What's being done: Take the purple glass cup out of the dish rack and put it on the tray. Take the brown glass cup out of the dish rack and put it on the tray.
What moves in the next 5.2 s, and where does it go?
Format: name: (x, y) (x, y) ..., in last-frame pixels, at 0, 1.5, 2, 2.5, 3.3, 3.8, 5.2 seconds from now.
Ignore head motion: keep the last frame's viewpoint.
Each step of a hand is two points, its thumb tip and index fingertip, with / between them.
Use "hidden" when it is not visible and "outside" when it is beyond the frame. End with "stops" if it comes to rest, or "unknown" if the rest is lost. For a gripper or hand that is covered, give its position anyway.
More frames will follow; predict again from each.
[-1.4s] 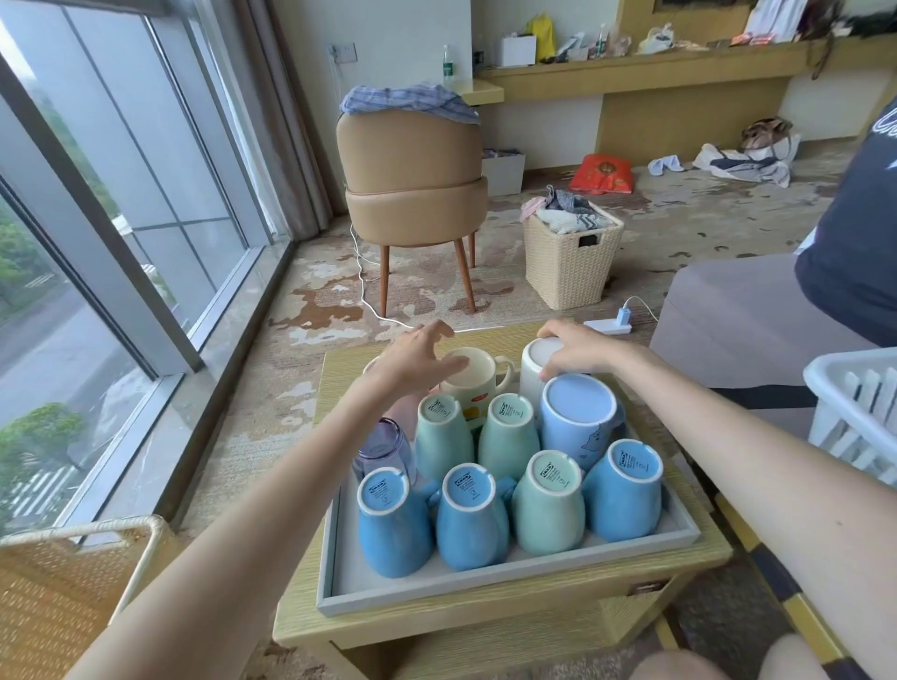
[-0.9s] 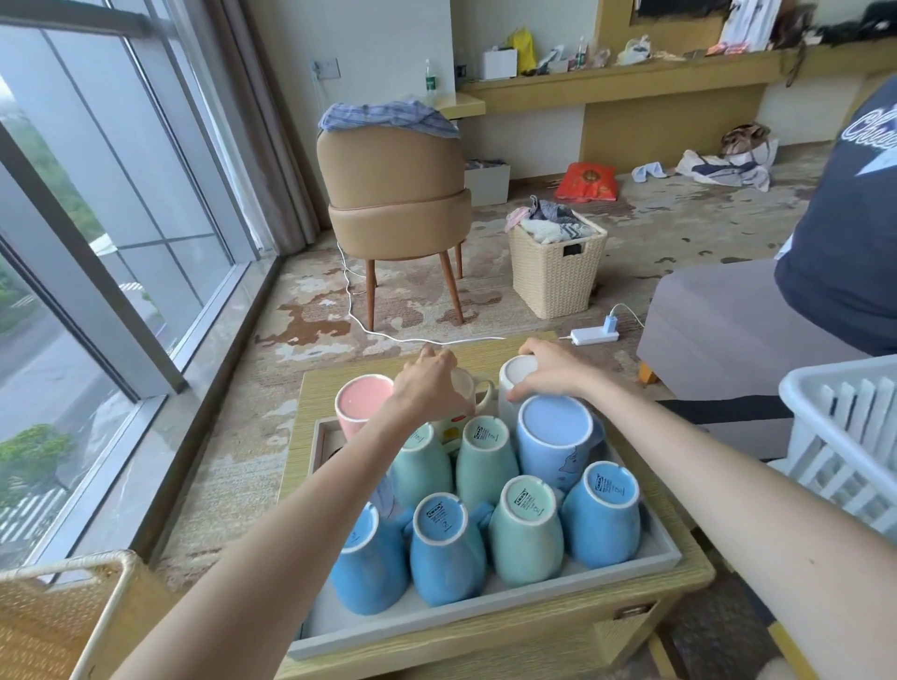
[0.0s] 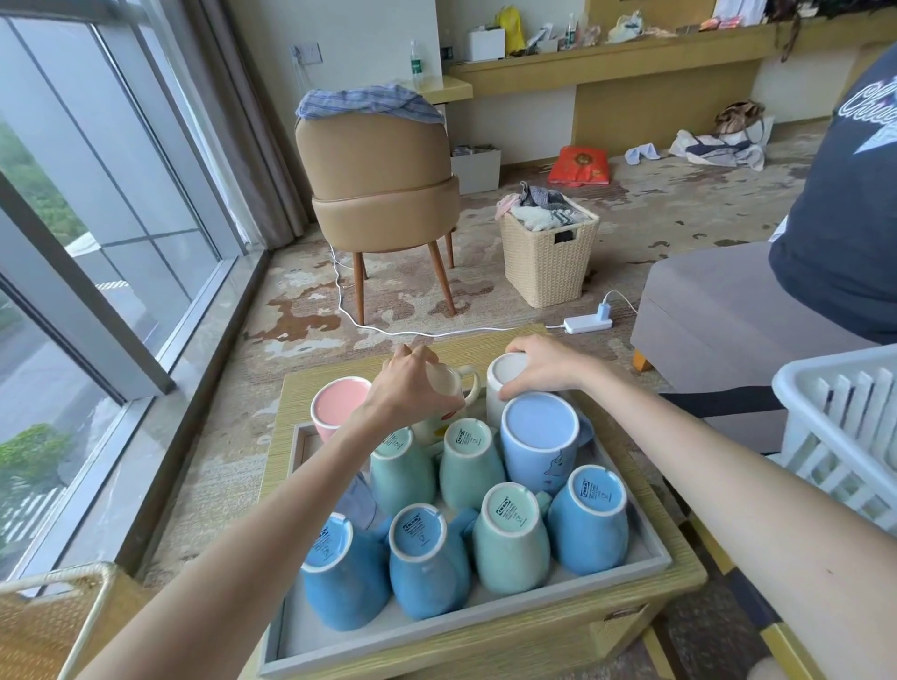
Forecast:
pink mug: (345, 414) (345, 414) (354, 415) (388, 403) (400, 403) (390, 401) (390, 401)
left hand: (464, 402)/(435, 361) (444, 384)/(426, 345) (383, 418)/(359, 374) (416, 405)/(389, 366) (428, 410)/(395, 368) (634, 389)/(639, 365) outside
right hand: (499, 401)/(512, 370) (487, 387)/(474, 333) (436, 415)/(434, 360) (440, 412)/(434, 358) (437, 402)/(445, 347) (742, 396)/(733, 352) outside

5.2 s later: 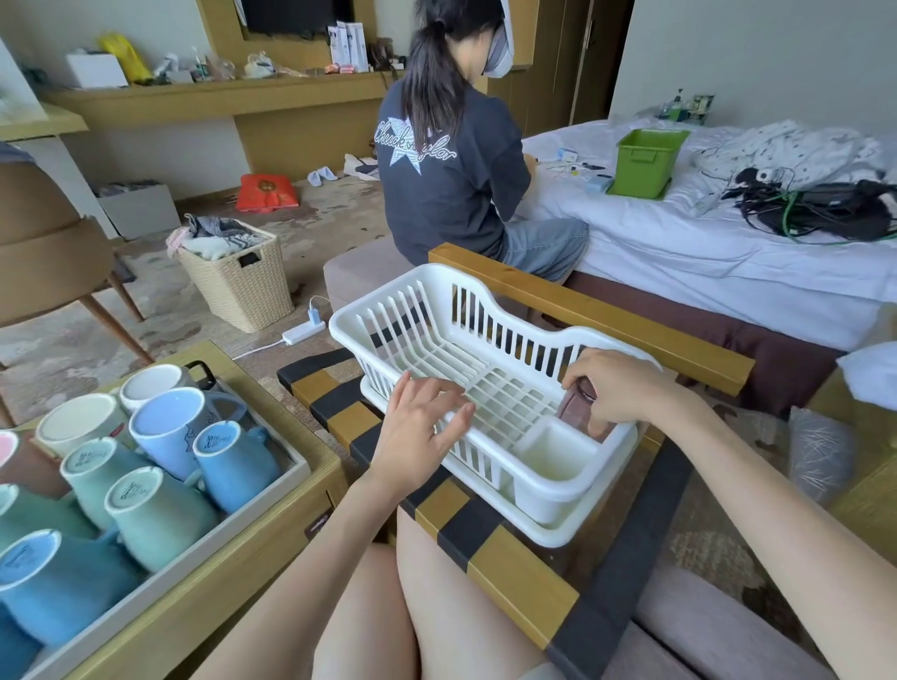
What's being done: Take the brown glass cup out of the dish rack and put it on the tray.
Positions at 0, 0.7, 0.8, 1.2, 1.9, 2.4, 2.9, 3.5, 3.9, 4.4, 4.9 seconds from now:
brown glass cup: (579, 408) (313, 343) (236, 361) outside outside outside outside outside stops
left hand: (468, 401)/(470, 409) (346, 397)/(290, 288) (279, 411)/(224, 310) outside outside outside outside outside outside outside outside
right hand: (597, 431)/(563, 387) (298, 331)/(346, 298) (202, 353)/(270, 317) outside outside outside outside outside outside (13, 615)/outside (20, 611)/outside

